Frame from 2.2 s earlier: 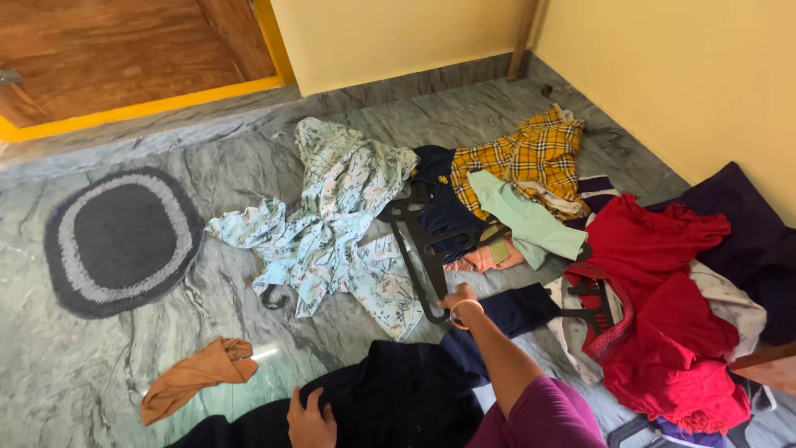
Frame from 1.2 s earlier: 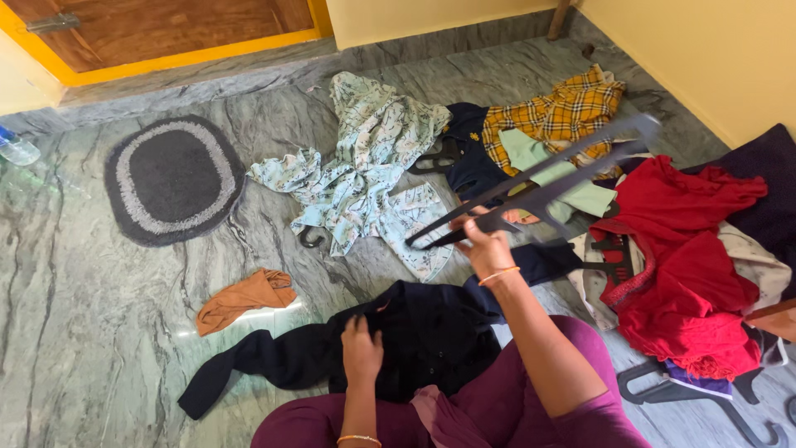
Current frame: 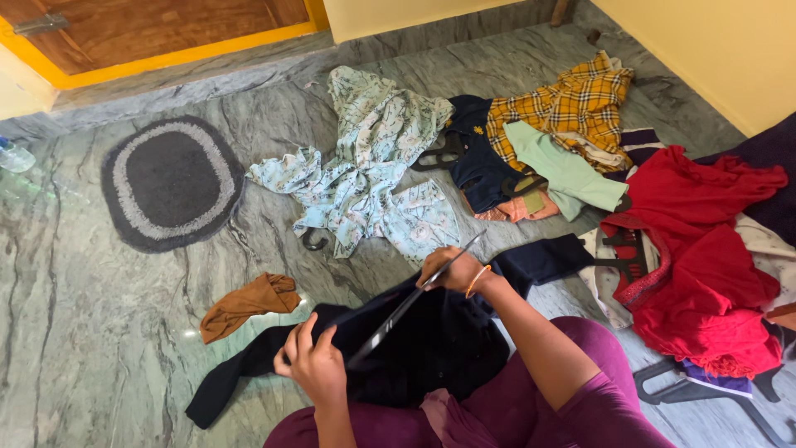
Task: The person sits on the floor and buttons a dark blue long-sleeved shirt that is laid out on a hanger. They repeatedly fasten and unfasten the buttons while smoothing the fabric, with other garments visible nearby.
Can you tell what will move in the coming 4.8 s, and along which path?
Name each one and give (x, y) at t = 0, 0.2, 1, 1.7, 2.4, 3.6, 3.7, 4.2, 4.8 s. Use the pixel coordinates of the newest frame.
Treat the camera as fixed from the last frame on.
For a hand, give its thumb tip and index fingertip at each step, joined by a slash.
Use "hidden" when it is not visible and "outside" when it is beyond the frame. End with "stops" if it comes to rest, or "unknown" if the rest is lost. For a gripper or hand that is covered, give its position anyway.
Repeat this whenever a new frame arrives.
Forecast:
dark navy long-sleeved button shirt: (417, 346) (421, 342) (406, 336) (430, 325) (418, 324) (392, 288) (395, 295) (400, 300) (393, 304)
black plastic hanger: (404, 305) (408, 321) (405, 282) (421, 278) (389, 292) (356, 249) stops
left hand: (325, 338)/(331, 328) (330, 347)/(325, 308) (309, 341)/(308, 316) (416, 346)/(409, 328) (348, 331)/(338, 331) (374, 324)/(331, 305) (402, 368)/(369, 338) (397, 390)/(407, 371) (396, 346)/(377, 323)
right hand: (428, 287)/(419, 282) (420, 293)/(415, 292) (454, 277)/(452, 277) (451, 281)/(447, 272) (446, 260)/(442, 249) (447, 312)/(455, 300) (454, 350)/(457, 331) (489, 362)/(478, 342) (439, 333)/(433, 326)

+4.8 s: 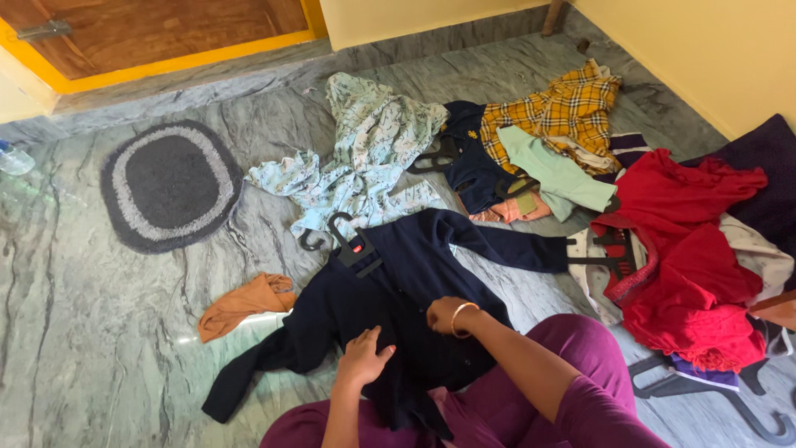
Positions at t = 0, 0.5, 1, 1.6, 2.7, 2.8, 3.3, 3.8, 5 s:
dark navy long-sleeved button shirt: (392, 305) (395, 303) (405, 311) (397, 315) (402, 329) stops
left hand: (395, 346)/(376, 324) (386, 324)/(362, 304) (400, 327)/(396, 311) (383, 335)/(373, 320) (387, 314)/(375, 307) (385, 313)/(374, 307) (384, 314)/(374, 309) (384, 314)/(378, 310) (392, 316)/(384, 306)
right hand: (436, 333)/(431, 327) (430, 329)/(423, 298) (416, 312)/(408, 301) (408, 304)/(407, 290) (398, 306)/(397, 296) stops

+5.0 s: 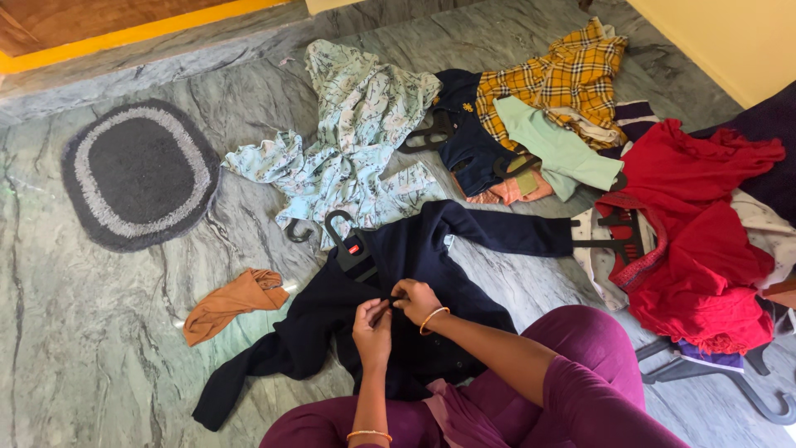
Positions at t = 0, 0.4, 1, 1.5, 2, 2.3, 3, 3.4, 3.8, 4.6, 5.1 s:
dark navy long-sleeved button shirt: (403, 327) (404, 327) (405, 328) (410, 337) (415, 334) (402, 337) (401, 327) (402, 306) (383, 253) (387, 261) (389, 266)
black plastic hanger: (354, 254) (354, 254) (354, 254) (354, 254) (354, 254) (354, 254) (372, 288) (367, 263) (341, 195) stops
left hand: (388, 311)/(380, 301) (392, 310)/(381, 303) (395, 312)/(386, 306) (394, 314)/(385, 306) (397, 327)/(398, 321) (354, 319)/(342, 307) (343, 336)/(331, 327) (322, 309)/(306, 295) (357, 295)/(320, 272) (316, 330)/(322, 321) (403, 350)/(375, 342)
right hand: (397, 305)/(395, 295) (396, 304)/(395, 298) (393, 306)/(397, 304) (391, 309)/(395, 310) (408, 280)/(406, 260) (430, 301)/(417, 250) (434, 278)/(435, 245) (441, 236)/(447, 222) (428, 243)/(434, 212) (403, 353)/(392, 326) (469, 338)/(457, 324)

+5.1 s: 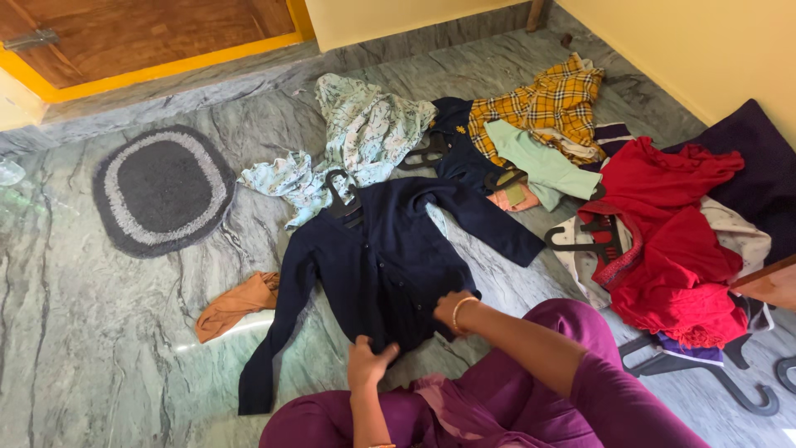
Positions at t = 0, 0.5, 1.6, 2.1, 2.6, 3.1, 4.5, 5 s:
left hand: (395, 345)/(369, 339) (388, 345)/(393, 335) (379, 320)/(381, 307) (382, 351)/(367, 351) (366, 329)/(355, 331) (355, 336)/(337, 328) (416, 345)/(408, 339) (391, 358)/(381, 339)
right hand: (458, 336)/(447, 323) (449, 313)/(439, 303) (431, 268)/(434, 284) (452, 309)/(464, 288) (457, 309)/(452, 287) (437, 277)/(441, 265) (415, 317)/(422, 311) (416, 341)/(416, 326)

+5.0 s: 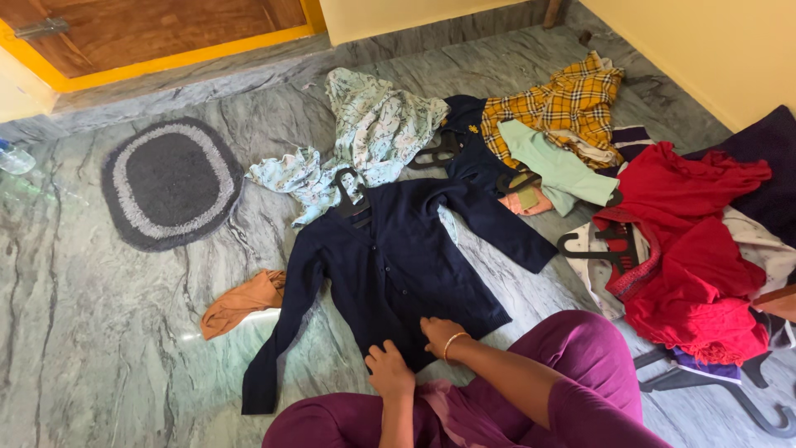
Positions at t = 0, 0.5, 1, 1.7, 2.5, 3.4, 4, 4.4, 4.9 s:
left hand: (401, 367)/(391, 347) (393, 368)/(385, 351) (405, 355)/(404, 344) (398, 340)/(407, 312) (386, 289)/(372, 287) (377, 292)/(372, 284) (374, 289)/(370, 281) (379, 288)/(374, 274) (382, 286)/(365, 272)
right hand: (427, 350)/(427, 334) (435, 353)/(427, 337) (427, 346)/(411, 317) (423, 322)/(420, 317) (392, 290)/(386, 278) (393, 283)/(391, 278) (394, 280)/(395, 274) (389, 282)/(393, 276) (388, 285)/(395, 274)

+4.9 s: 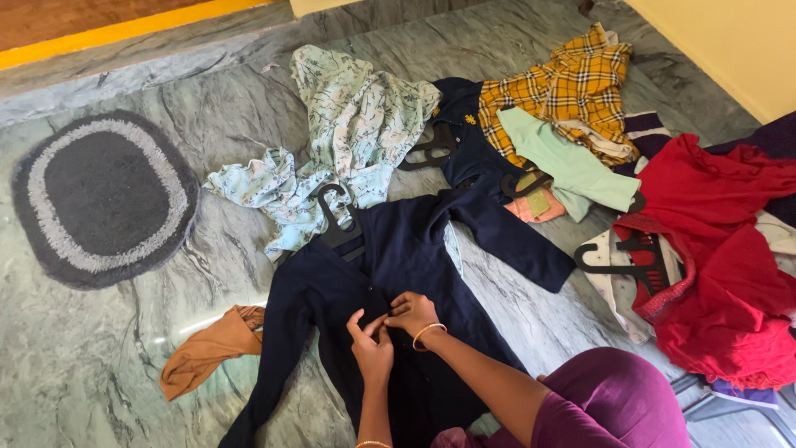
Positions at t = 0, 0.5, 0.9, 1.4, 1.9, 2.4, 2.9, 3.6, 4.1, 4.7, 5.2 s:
dark navy long-sleeved button shirt: (379, 307) (383, 310) (382, 307) (382, 309) (383, 309) (389, 332) (398, 336) (397, 342) (409, 347) (397, 340) (398, 340)
left hand: (383, 325)/(362, 310) (390, 325)/(383, 317) (385, 326)/(382, 317) (386, 327)/(383, 317) (388, 324)/(382, 319) (441, 393)/(395, 354) (421, 422)/(413, 414) (390, 443)/(372, 441) (429, 395)/(426, 378) (403, 383)/(397, 370) (403, 376)/(397, 368)
right hand: (389, 321)/(395, 306) (395, 318)/(401, 307) (393, 320)/(397, 311) (397, 321)/(401, 308) (394, 321)/(395, 312) (422, 373)/(420, 357) (461, 387)/(458, 364) (487, 367)/(488, 359) (437, 367)/(435, 359) (423, 375)/(423, 369) (420, 375)/(418, 368)

